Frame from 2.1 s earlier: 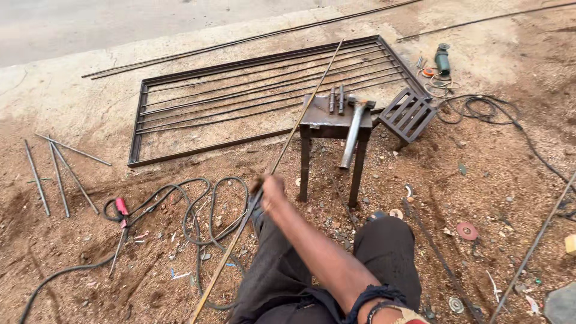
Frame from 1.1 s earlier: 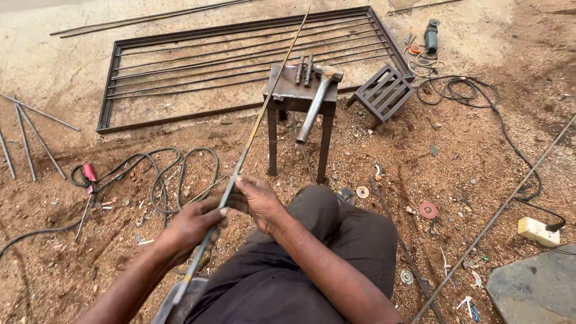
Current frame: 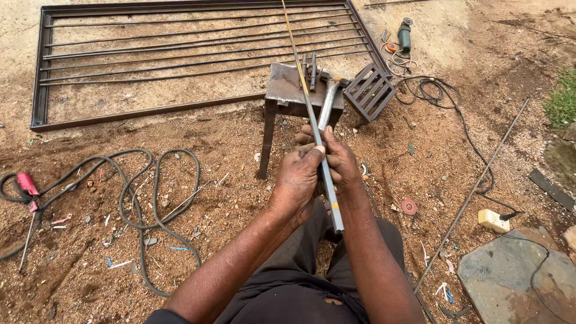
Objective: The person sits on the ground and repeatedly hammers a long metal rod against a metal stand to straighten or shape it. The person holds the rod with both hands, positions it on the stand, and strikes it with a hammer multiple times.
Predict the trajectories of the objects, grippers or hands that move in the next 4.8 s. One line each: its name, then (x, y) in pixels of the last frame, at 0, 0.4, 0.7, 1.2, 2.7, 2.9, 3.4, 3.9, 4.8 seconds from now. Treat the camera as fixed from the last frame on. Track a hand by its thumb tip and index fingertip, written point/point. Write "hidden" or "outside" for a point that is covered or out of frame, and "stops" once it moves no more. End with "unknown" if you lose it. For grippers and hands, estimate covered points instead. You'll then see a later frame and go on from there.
long square metal rod: (309, 106) (312, 92) (309, 91) (305, 84) (303, 82) (301, 84) (281, 129) (277, 119) (282, 76)
left hand: (318, 148)/(329, 149) (321, 132)/(336, 134) (320, 137)/(335, 144) (317, 130)/(332, 140) (314, 132)/(336, 132) (312, 137)/(332, 139) (287, 210)/(296, 212) (274, 195)/(272, 206) (284, 110)/(281, 123)
right hand: (330, 128)/(305, 129) (329, 112)/(310, 112) (323, 105)/(306, 107) (329, 96)/(303, 99) (324, 99)/(309, 100) (320, 102)/(307, 107) (286, 160)/(284, 162) (289, 171)/(287, 169) (328, 133)/(321, 139)

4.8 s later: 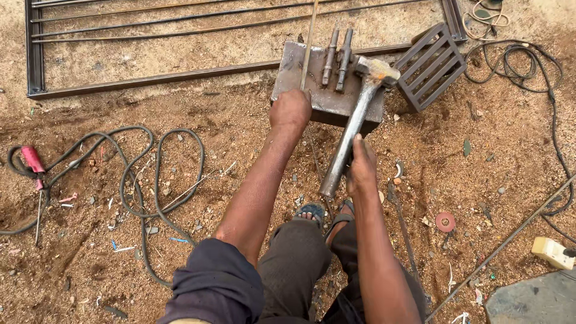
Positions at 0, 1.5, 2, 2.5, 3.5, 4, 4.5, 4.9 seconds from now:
long square metal rod: (310, 40) (298, 48) (298, 53) (300, 57) (301, 66) (302, 74) (289, 67) (294, 52)
metal-handled sledge hammer: (356, 121) (318, 71) (299, 76) (301, 82) (304, 91) (317, 106) (332, 133) (340, 123)
left hand: (307, 92)/(300, 107) (301, 107)/(291, 129) (301, 127)/(298, 149) (298, 149)/(294, 169) (288, 195)/(283, 214) (276, 213)/(273, 229) (273, 202)/(290, 207) (283, 177)/(305, 179)
right hand: (359, 137)/(348, 140) (325, 115)/(338, 106) (317, 117)/(333, 110) (314, 113)/(325, 113) (314, 111)/(327, 111) (324, 121)/(330, 126) (340, 136)/(334, 146) (334, 140)/(334, 145)

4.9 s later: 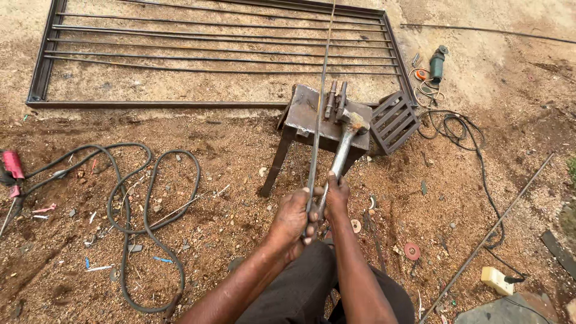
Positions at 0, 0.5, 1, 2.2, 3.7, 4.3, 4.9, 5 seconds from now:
long square metal rod: (322, 90) (353, 84) (346, 85) (330, 90) (315, 70) (313, 87) (314, 84) (310, 84)
metal-handled sledge hammer: (342, 153) (361, 135) (359, 134) (348, 148) (332, 119) (332, 132) (377, 122) (370, 118)
left hand: (306, 188)/(323, 192) (349, 158)/(371, 161) (348, 148)/(365, 154) (316, 171)/(316, 175) (301, 153)/(297, 159) (301, 170)/(292, 173) (302, 159)/(306, 165) (302, 155)/(307, 162)
right hand: (330, 172)/(329, 176) (357, 174)/(356, 174) (364, 169)/(367, 165) (332, 167)/(332, 166) (329, 150)/(339, 143) (328, 155)/(334, 152) (359, 160)/(368, 154) (352, 157)/(361, 151)

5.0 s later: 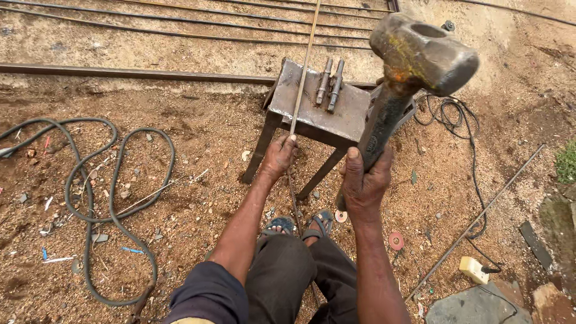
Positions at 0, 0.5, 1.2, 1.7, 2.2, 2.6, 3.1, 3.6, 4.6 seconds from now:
long square metal rod: (308, 56) (307, 67) (315, 51) (333, 65) (349, 95) (346, 99) (343, 99) (297, 123) (303, 68)
metal-handled sledge hammer: (383, 117) (357, 98) (351, 137) (366, 150) (366, 150) (366, 150) (366, 150) (366, 150) (342, 155)
left hand: (294, 138)/(298, 145) (288, 157)/(293, 164) (287, 161)/(291, 165) (303, 154)/(318, 159) (344, 188)/(353, 205) (337, 186)/(355, 195) (329, 194)/(345, 204) (258, 243)/(254, 251) (279, 125)/(278, 138)
right hand: (351, 151)/(361, 144) (336, 131)/(341, 129) (345, 138)/(329, 144) (336, 153)/(331, 145) (350, 146)/(337, 142) (351, 147)/(334, 145) (345, 145)/(326, 145) (273, 193)/(265, 187) (336, 176)/(339, 171)

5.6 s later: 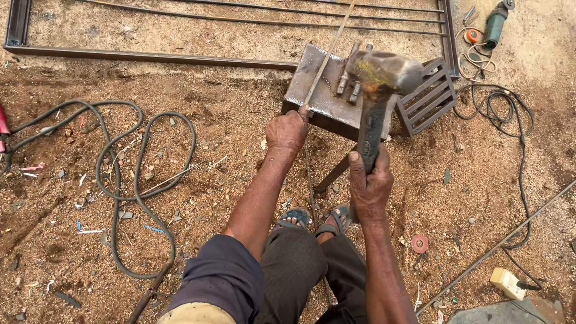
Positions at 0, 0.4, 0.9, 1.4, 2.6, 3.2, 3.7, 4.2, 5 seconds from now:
long square metal rod: (330, 50) (328, 52) (328, 48) (325, 61) (352, 42) (337, 85) (347, 86) (373, 91) (367, 97)
metal-handled sledge hammer: (372, 126) (361, 101) (365, 69) (361, 75) (382, 159) stops
left hand: (306, 105)/(296, 128) (306, 106)/(298, 128) (301, 114)/(296, 131) (293, 133)/(289, 152) (312, 159)/(315, 179) (306, 187)/(319, 221) (331, 206)/(357, 252) (356, 199)/(385, 237) (353, 247)/(356, 266)
right hand: (354, 154)/(367, 141) (345, 132)/(362, 119) (352, 112)/(370, 100) (352, 109)/(363, 105) (315, 127)/(313, 126) (340, 152)/(321, 136) (372, 155)/(344, 142) (385, 163)/(365, 138) (375, 139)/(348, 129)

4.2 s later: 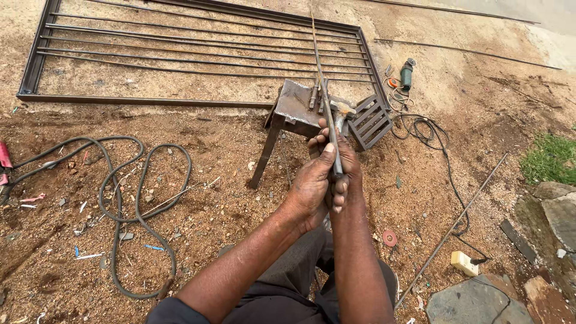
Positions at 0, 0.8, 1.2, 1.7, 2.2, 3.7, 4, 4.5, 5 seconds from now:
long square metal rod: (322, 86) (320, 93) (324, 100) (318, 104) (316, 126) (316, 140) (306, 145) (302, 162) (297, 175)
left hand: (325, 146)/(346, 168) (328, 174)/(333, 191) (326, 174)/(338, 200) (313, 168)/(330, 180) (324, 192)/(332, 214) (329, 220)/(325, 203) (316, 232)/(310, 216) (306, 250)/(304, 238) (293, 302)/(291, 285)
right hand: (338, 134)/(323, 124) (329, 129)/(310, 127) (335, 136)/(318, 130) (328, 154)/(313, 151) (334, 165)/(304, 170) (329, 136)/(311, 141) (316, 143)/(300, 148) (308, 154)/(296, 157) (304, 167)/(290, 171)

